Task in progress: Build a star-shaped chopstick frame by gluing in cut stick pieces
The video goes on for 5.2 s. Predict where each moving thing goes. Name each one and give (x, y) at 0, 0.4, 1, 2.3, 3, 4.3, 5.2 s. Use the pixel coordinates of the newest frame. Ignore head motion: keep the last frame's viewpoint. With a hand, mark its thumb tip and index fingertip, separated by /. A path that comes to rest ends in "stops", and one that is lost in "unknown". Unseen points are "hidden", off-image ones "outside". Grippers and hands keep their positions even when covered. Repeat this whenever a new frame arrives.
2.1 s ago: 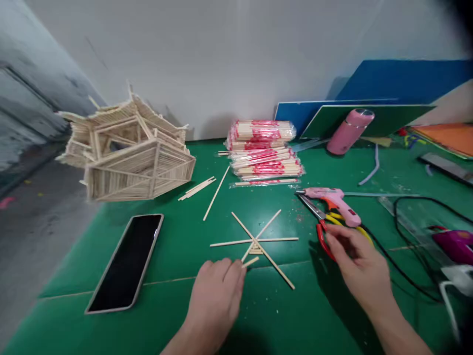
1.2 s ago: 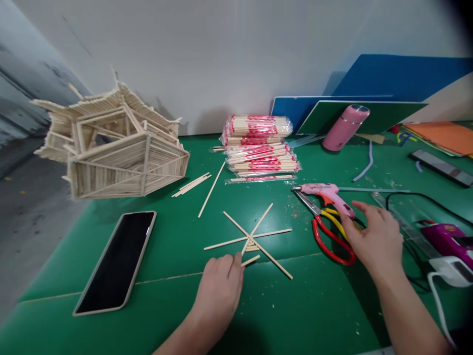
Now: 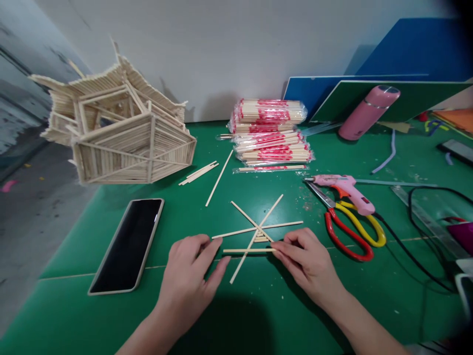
left hand: (224, 254)/(223, 242) (253, 258)/(256, 262) (241, 249)/(249, 253) (244, 247)/(252, 246) (245, 247)/(251, 246) (247, 246)/(251, 249) (249, 244)/(252, 250)
right hand: (279, 253)/(271, 246) (276, 257)/(267, 249) (288, 247)/(280, 238) (281, 248)/(275, 242) stops

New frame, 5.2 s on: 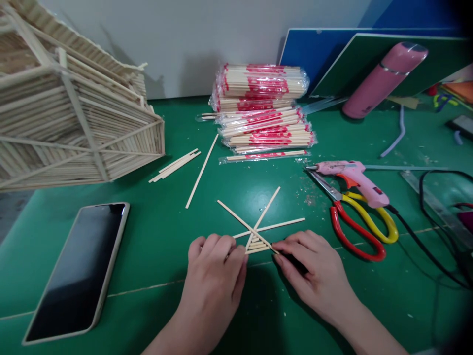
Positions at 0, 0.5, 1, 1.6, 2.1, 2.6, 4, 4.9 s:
right hand: (281, 259)/(272, 249) (281, 257)/(273, 248) (281, 256)/(271, 249) (278, 257)/(272, 251) (276, 256)/(271, 251) (276, 254)/(272, 253) (275, 252)/(270, 253) (275, 250)/(272, 254)

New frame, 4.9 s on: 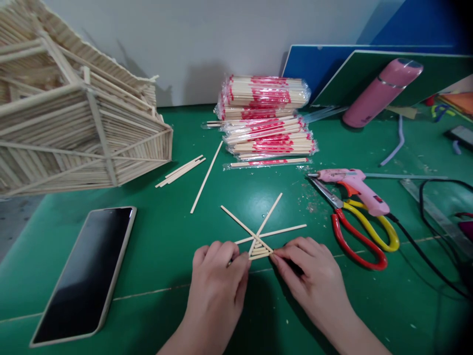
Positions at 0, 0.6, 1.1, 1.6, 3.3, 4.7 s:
scissors with red and yellow handles: (344, 212) (344, 212) (349, 211) (339, 211) hidden (309, 274)
short wooden chopstick piece: (251, 258) (250, 261) (257, 235) (256, 224) (245, 223) (269, 247)
left hand: (241, 264)/(249, 268) (237, 266)/(248, 266) (248, 248)/(254, 250) (257, 231)/(256, 230) (247, 229)/(250, 232) (265, 259)/(270, 261)
right hand: (278, 256)/(275, 260) (279, 257)/(275, 260) (363, 227)/(362, 214) (365, 198)/(367, 190) unknown

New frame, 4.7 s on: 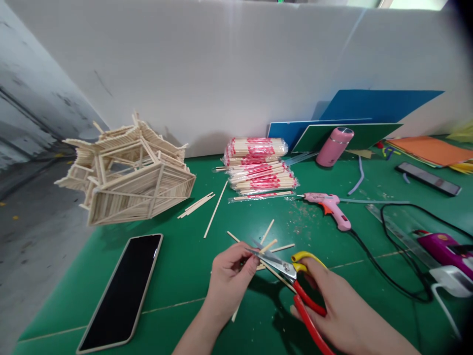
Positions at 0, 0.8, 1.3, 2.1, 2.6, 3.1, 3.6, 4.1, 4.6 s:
short wooden chopstick piece: (262, 250) (263, 250) (269, 259) (265, 255) (267, 254) (268, 259) (259, 251) (264, 256) (261, 257)
left hand: (259, 257)/(263, 261) (257, 259)/(264, 270) (262, 266)/(271, 276) (263, 263)/(270, 274) (263, 262)/(270, 275) (262, 264)/(273, 274) (254, 260)/(264, 266) (264, 264)/(269, 276) (259, 263)/(263, 275)
right hand: (296, 303)/(295, 277) (292, 301)/(293, 286) (296, 309)/(295, 283) (299, 304)/(302, 292) (298, 304)/(299, 283) (295, 301)/(298, 288) (288, 296)/(296, 275) (294, 301)/(294, 270) (294, 304)/(301, 290)

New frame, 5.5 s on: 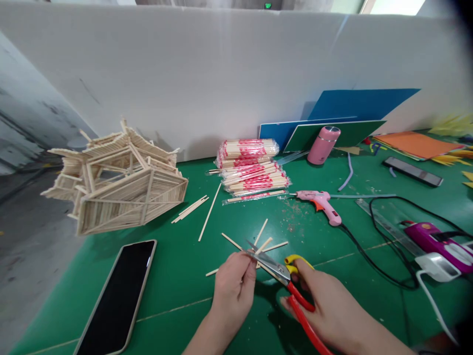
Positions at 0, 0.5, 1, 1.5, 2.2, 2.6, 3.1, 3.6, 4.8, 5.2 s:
scissors with red and yellow handles: (291, 281) (296, 280) (294, 279) (298, 282) (297, 280) (298, 283) (297, 281) (294, 277) (301, 287) (296, 272)
short wooden chopstick piece: (259, 251) (265, 258) (263, 257) (266, 263) (266, 262) (267, 262) (265, 262) (263, 254) (265, 268) (262, 247)
left hand: (253, 263)/(259, 276) (259, 267)/(270, 274) (259, 267)/(267, 275) (267, 269)/(270, 285) (266, 267)/(270, 283) (267, 268)/(270, 280) (266, 267)/(265, 286) (262, 262)/(267, 271) (265, 275)/(262, 290) (258, 253)/(255, 242)
right hand: (287, 298)/(294, 285) (289, 299)/(293, 274) (292, 296)/(296, 281) (292, 302)/(296, 284) (291, 303)/(296, 278) (295, 301)/(298, 286) (291, 303)/(295, 282) (290, 294)/(295, 276) (303, 302)/(305, 292) (294, 281)/(299, 270)

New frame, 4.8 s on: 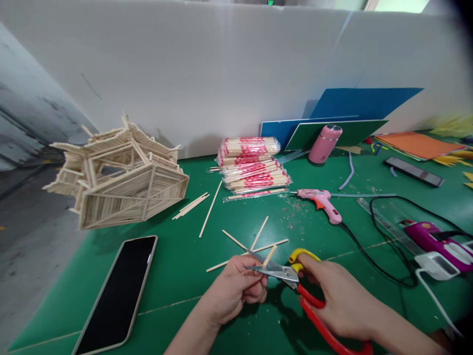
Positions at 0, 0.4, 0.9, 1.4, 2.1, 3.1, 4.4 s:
scissors with red and yellow handles: (301, 283) (296, 269) (292, 264) (291, 265) (292, 262) (290, 262) (317, 226)
short wooden chopstick piece: (265, 263) (263, 244) (265, 242) (268, 241) (269, 239) (271, 240) (270, 254)
left hand: (266, 270)/(263, 285) (259, 248)/(255, 238) (271, 252)/(267, 224) (268, 246)/(272, 234) (269, 245)/(272, 229) (269, 245)/(274, 230) (270, 257)/(273, 266)
right hand: (303, 297)/(304, 287) (294, 277)/(299, 266) (292, 271)/(297, 256) (287, 276)/(293, 254) (292, 273)/(294, 258) (297, 273)/(294, 259) (302, 251)/(291, 241)

